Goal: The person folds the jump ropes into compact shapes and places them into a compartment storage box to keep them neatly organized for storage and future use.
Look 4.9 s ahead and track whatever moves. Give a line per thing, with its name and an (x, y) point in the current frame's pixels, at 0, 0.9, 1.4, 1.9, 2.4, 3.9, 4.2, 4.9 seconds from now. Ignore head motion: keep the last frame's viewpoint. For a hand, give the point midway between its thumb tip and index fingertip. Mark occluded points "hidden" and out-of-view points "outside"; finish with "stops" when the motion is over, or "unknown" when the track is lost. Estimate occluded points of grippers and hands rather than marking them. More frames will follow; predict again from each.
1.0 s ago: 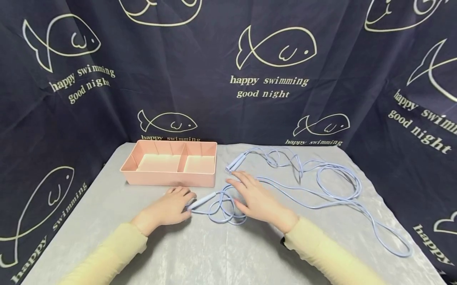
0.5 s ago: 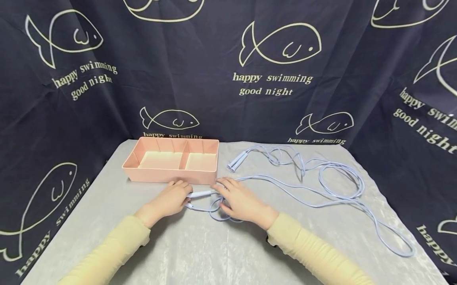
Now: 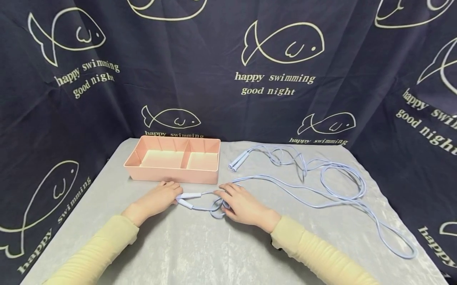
light blue jump rope: (214, 199) (227, 190) (233, 188) (238, 184) (240, 185) (246, 177) (253, 188) (254, 195)
left hand: (182, 201) (209, 188) (227, 182) (230, 175) (233, 173) (231, 160) (237, 168) (236, 177)
right hand: (222, 201) (229, 183) (243, 180) (251, 183) (247, 183) (243, 198) unknown

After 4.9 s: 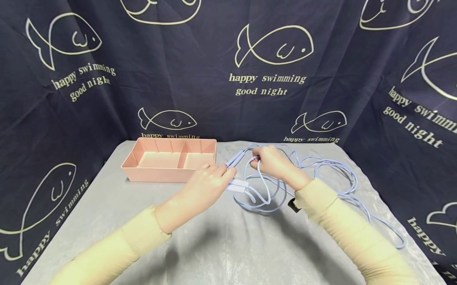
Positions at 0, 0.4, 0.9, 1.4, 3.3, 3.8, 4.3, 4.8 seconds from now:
light blue jump rope: (248, 190) (246, 183) (235, 171) (232, 172) (245, 185) (254, 204) (251, 205) (247, 192)
left hand: (231, 174) (225, 170) (222, 159) (228, 159) (236, 171) (246, 192) (241, 198) (236, 187)
right hand: (261, 162) (258, 159) (244, 162) (242, 182) (249, 187) (249, 163) (258, 138) (259, 142)

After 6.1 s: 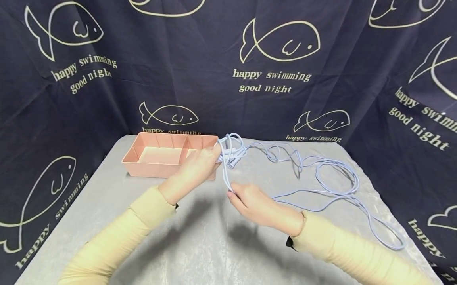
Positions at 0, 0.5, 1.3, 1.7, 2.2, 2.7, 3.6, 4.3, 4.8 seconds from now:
light blue jump rope: (229, 155) (233, 160) (250, 194) (253, 207) (252, 207) (238, 185) (227, 156) (230, 152) (239, 162)
left hand: (224, 155) (230, 161) (243, 196) (248, 210) (242, 213) (232, 190) (221, 160) (227, 152) (240, 164)
right hand: (236, 199) (243, 194) (255, 163) (262, 142) (269, 124) (264, 130) (247, 178) (243, 188) (245, 187)

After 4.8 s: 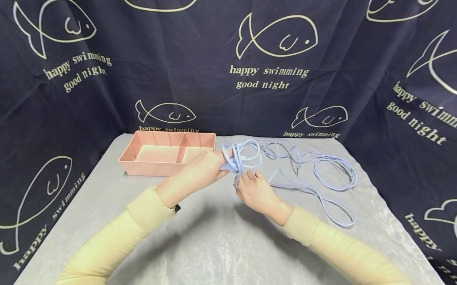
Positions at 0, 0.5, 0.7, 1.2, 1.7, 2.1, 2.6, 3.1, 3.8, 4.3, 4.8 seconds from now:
light blue jump rope: (236, 160) (250, 180) (253, 187) (251, 194) (245, 186) (234, 167) (224, 150) (221, 142) (225, 143) (236, 152) (248, 177)
left hand: (238, 162) (246, 184) (249, 189) (245, 196) (237, 186) (226, 174) (218, 157) (215, 149) (220, 149) (231, 159) (243, 178)
right hand: (243, 184) (248, 170) (246, 163) (251, 140) (257, 129) (254, 135) (247, 153) (237, 170) (236, 185) (237, 177) (244, 164)

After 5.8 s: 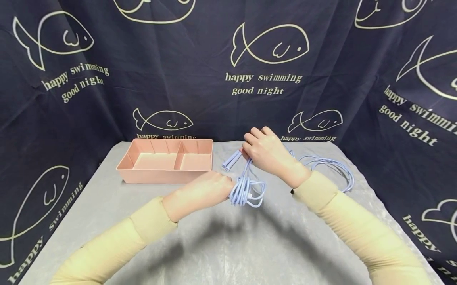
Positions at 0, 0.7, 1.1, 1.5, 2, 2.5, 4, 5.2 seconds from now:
light blue jump rope: (244, 191) (233, 175) (225, 164) (218, 149) (225, 152) (239, 160) (253, 185) (237, 165)
left hand: (233, 193) (221, 178) (212, 170) (210, 155) (218, 156) (233, 163) (247, 184) (225, 167)
right hand: (252, 146) (257, 149) (251, 157) (239, 183) (232, 199) (235, 196) (246, 172) (258, 155)

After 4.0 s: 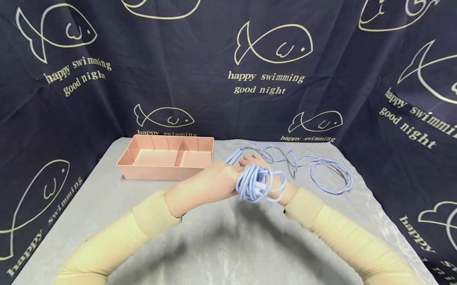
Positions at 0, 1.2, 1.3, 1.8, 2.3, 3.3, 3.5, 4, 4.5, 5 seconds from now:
light blue jump rope: (255, 184) (239, 163) (239, 160) (236, 152) (237, 148) (237, 153) (240, 157) (245, 165) (246, 168) (246, 170)
left hand: (249, 182) (228, 165) (227, 162) (224, 156) (225, 151) (229, 160) (232, 165) (236, 176) (237, 179) (238, 181)
right hand: (247, 171) (261, 154) (259, 157) (247, 167) (243, 168) (246, 178) (254, 169) (270, 158) (271, 167) (271, 169)

